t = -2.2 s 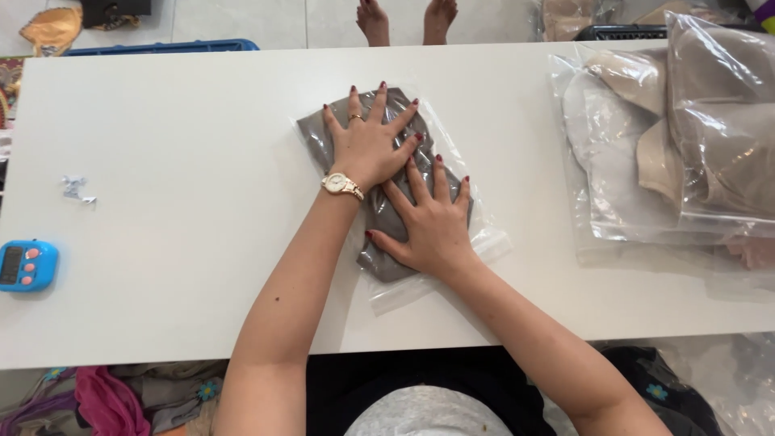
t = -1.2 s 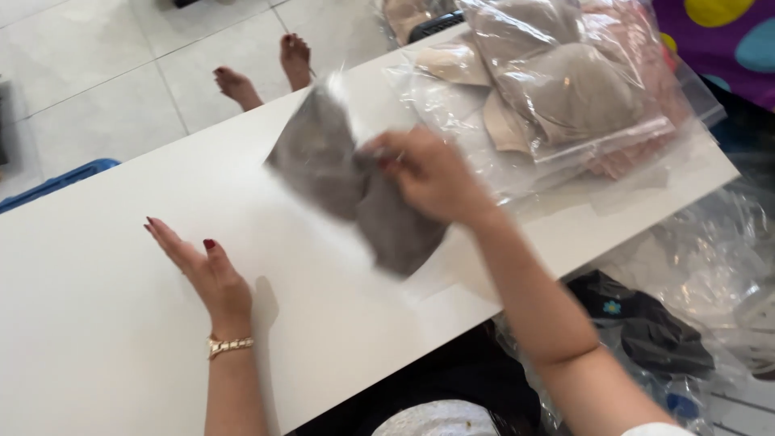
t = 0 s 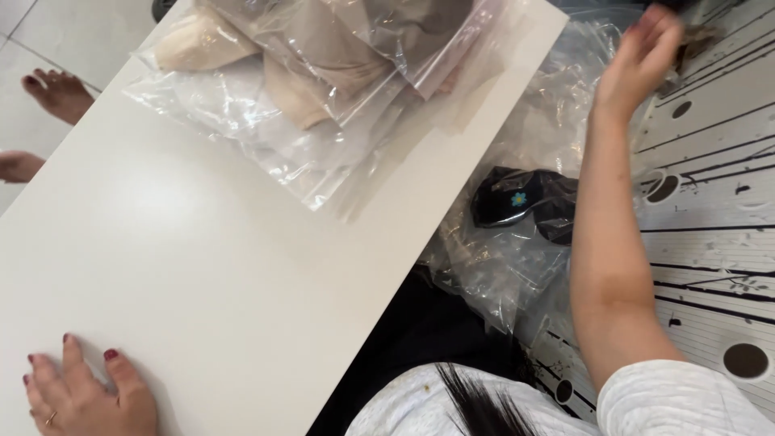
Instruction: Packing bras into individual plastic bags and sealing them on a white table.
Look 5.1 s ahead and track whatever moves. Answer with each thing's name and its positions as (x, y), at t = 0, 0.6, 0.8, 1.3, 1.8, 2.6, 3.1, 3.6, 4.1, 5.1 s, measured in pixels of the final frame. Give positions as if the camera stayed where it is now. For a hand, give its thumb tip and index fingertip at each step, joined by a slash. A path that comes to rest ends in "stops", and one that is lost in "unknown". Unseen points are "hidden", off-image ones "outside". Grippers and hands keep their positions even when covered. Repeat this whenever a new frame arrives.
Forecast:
empty clear zip bag: hidden hidden (572, 100) (548, 54) (244, 288) (215, 293) (159, 306) (106, 306) (158, 314) (43, 356)
empty clear zip bag: hidden hidden hidden hidden (283, 260) (304, 215) (332, 132) hidden hidden hidden
left hand: (109, 357)/(64, 338) (115, 357)/(68, 340) (113, 360)/(70, 341) (117, 360)/(71, 343) (129, 350)/(106, 327) (149, 345)/(130, 338) (75, 371)/(74, 368) (52, 406)/(42, 397) (59, 403)/(61, 398) outside
right hand: (639, 20)/(640, 11) (504, 129)/(529, 113) (558, 114)/(552, 111) (546, 78)/(556, 29) (204, 373)/(183, 357) (249, 154)/(249, 146) (274, 92)/(261, 73) (66, 232)/(18, 211) (52, 224)/(74, 213) (74, 136)/(73, 141)

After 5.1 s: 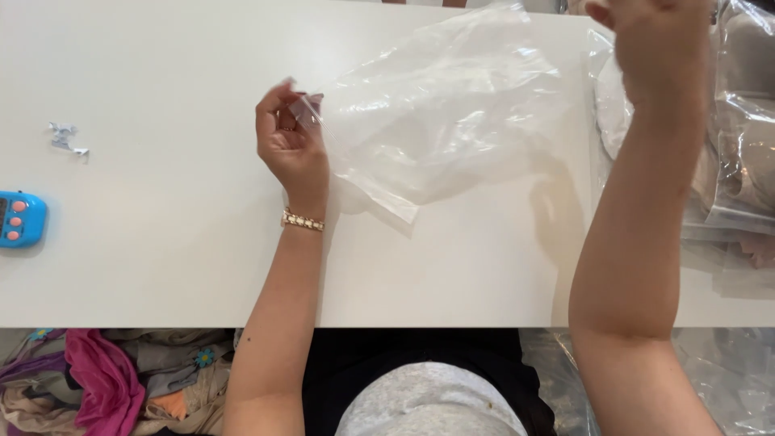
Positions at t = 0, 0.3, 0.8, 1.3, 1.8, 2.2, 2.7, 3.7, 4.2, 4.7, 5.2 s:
empty clear zip bag: (430, 115) (417, 112) (575, 226) (450, 321) (462, 161) (403, 140) (424, 139) (371, 114) (373, 117) (408, 129) (431, 156)
left hand: (309, 106)/(291, 87) (303, 111)/(294, 117) (249, 120)/(258, 76) (262, 112)/(274, 80) (320, 111)/(364, 91) (350, 124)/(353, 96) (365, 136)/(358, 138) (330, 116)/(304, 80) (331, 116)/(308, 84) (362, 134)/(345, 89) (492, 260)/(507, 209)
right hand: (576, 36)/(571, 38) (495, 47)/(512, 62) (666, 231)/(653, 194) (600, 255)/(558, 245) (514, 76)/(482, 70) (523, 66)/(531, 42) (476, 179)/(500, 131) (452, 236)/(472, 180) (487, 305)/(472, 246) (473, 296)/(447, 278) (530, 68)/(535, 56)

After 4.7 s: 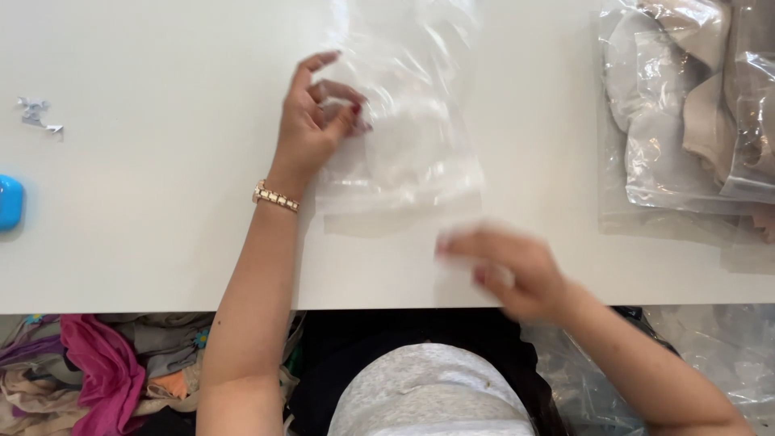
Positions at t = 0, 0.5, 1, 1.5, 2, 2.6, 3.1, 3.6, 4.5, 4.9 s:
empty clear zip bag: (402, 103) (426, 132) (425, 132) (412, 133) (427, 126) (432, 146) (444, 176) (398, 119) (442, 197) (437, 189)
left hand: (353, 109)/(333, 59) (491, 241)/(507, 187) (464, 238)/(474, 231) (452, 235)/(457, 180) (445, 160)/(448, 105) (444, 185)/(457, 128) (453, 213)/(476, 155) (434, 143)/(404, 81) (340, 90)/(346, 67) (341, 77)/(329, 60)
right hand: (470, 279)/(443, 261) (534, 33)/(539, 20) (519, 37)/(517, 28) (505, 53)/(527, 19) (438, 82)/(442, 32) (439, 90)/(454, 32) (456, 69)/(477, 28) (482, 65)/(487, 36) (471, 87)/(475, 74) (497, 58)/(500, 34)

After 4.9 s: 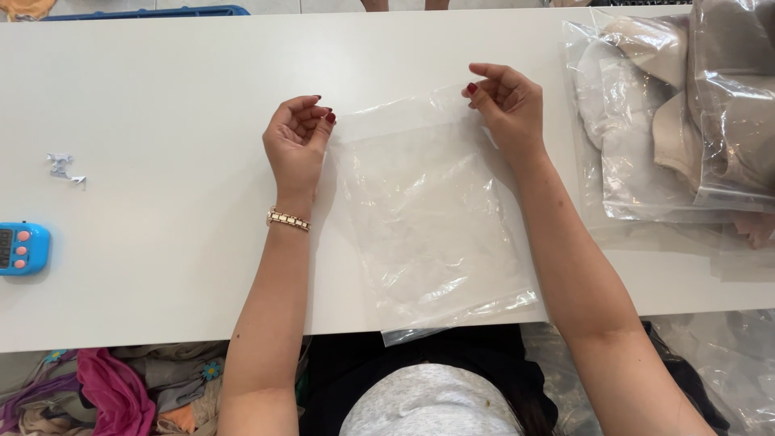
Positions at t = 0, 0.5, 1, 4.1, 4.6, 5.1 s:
empty clear zip bag: (426, 212) (436, 176) (385, 127) (433, 62) stops
beige padded bra: hidden hidden hidden hidden outside (378, 181)
left hand: (330, 116)/(319, 102) (366, 131)/(352, 97) (383, 159)/(364, 112) (251, 388)/(252, 385) outside (235, 31)/(266, 54)
right hand: (472, 90)/(472, 69) (516, 69)/(518, 51) (431, 130)/(428, 109) unknown

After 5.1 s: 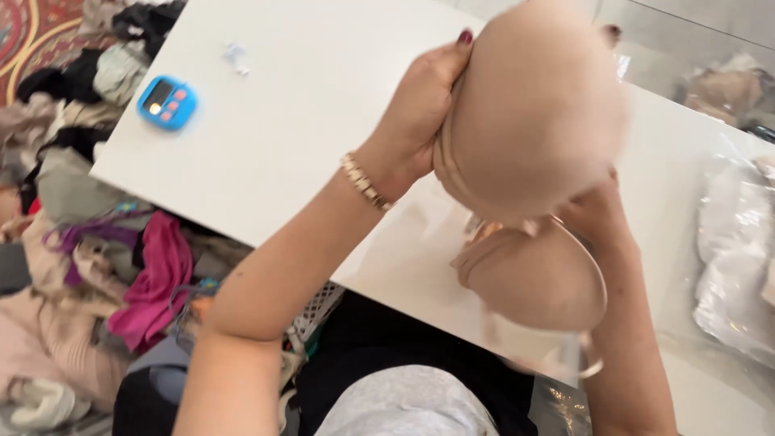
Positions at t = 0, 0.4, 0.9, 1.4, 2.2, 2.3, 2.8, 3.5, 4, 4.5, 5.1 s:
beige padded bra: (527, 212) (511, 210) (512, 233) (509, 229) (511, 176) (509, 169) (509, 173) (567, 124) (563, 124) (559, 121) (570, 119)
left hand: (471, 38)/(488, 67) (484, 96)/(491, 108) (495, 117)/(503, 120) (479, 112)/(488, 109) (500, 131)/(477, 76) (497, 127)/(466, 74) (498, 131)/(464, 77) (496, 138)/(489, 145) (506, 135)/(482, 133) (497, 147)/(487, 108) (505, 268)/(498, 236)
right hand: (555, 194)/(581, 200) (589, 152)/(596, 126) (572, 179)/(573, 105) (545, 169)/(545, 143) (572, 148)/(587, 121) (577, 148)/(590, 127) (509, 209)/(520, 196) (600, 146)/(586, 152) (588, 148)/(572, 153) (581, 149)/(566, 142) (556, 157)/(549, 145)

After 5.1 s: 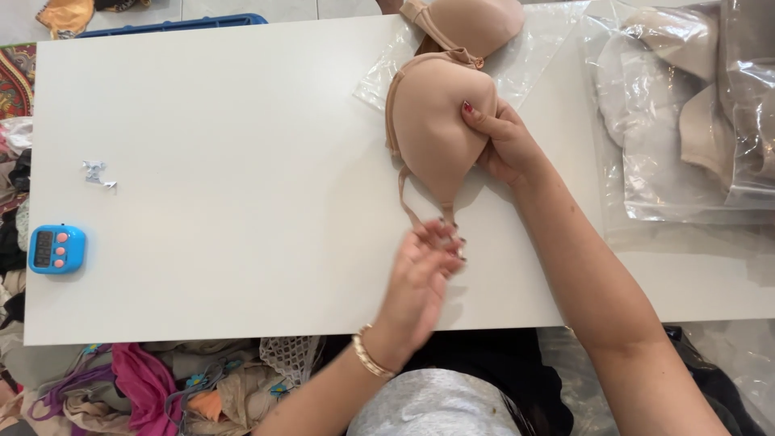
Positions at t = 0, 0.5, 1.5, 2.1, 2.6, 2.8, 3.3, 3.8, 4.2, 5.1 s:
empty clear zip bag: (472, 67) (472, 67) (472, 67) (472, 67) (472, 67) (472, 67) (468, 82) (577, 80) (480, 70) (346, 87)
beige padded bra: (455, 67) (442, 80) (426, 105) (424, 117) (410, 166) (412, 173) (421, 191) (435, 219) (446, 254) (443, 256)
left hand: (450, 248)/(435, 216) (427, 195)/(424, 181) (384, 193)/(370, 174) (361, 154)/(345, 127) (404, 143)/(392, 93) (409, 152)/(395, 103) (416, 176)/(402, 116) (415, 178)/(416, 138) (410, 140)/(418, 114) (341, 126)/(362, 127)
right hand: (465, 107)/(455, 97) (456, 120)/(441, 107) (441, 152)/(428, 139) (430, 169)/(417, 152) (444, 196)/(420, 191) (492, 85)/(504, 91) (525, 82)/(553, 46) (651, 67)/(682, 59) (554, 68)/(588, 64) (501, 106)/(527, 127)

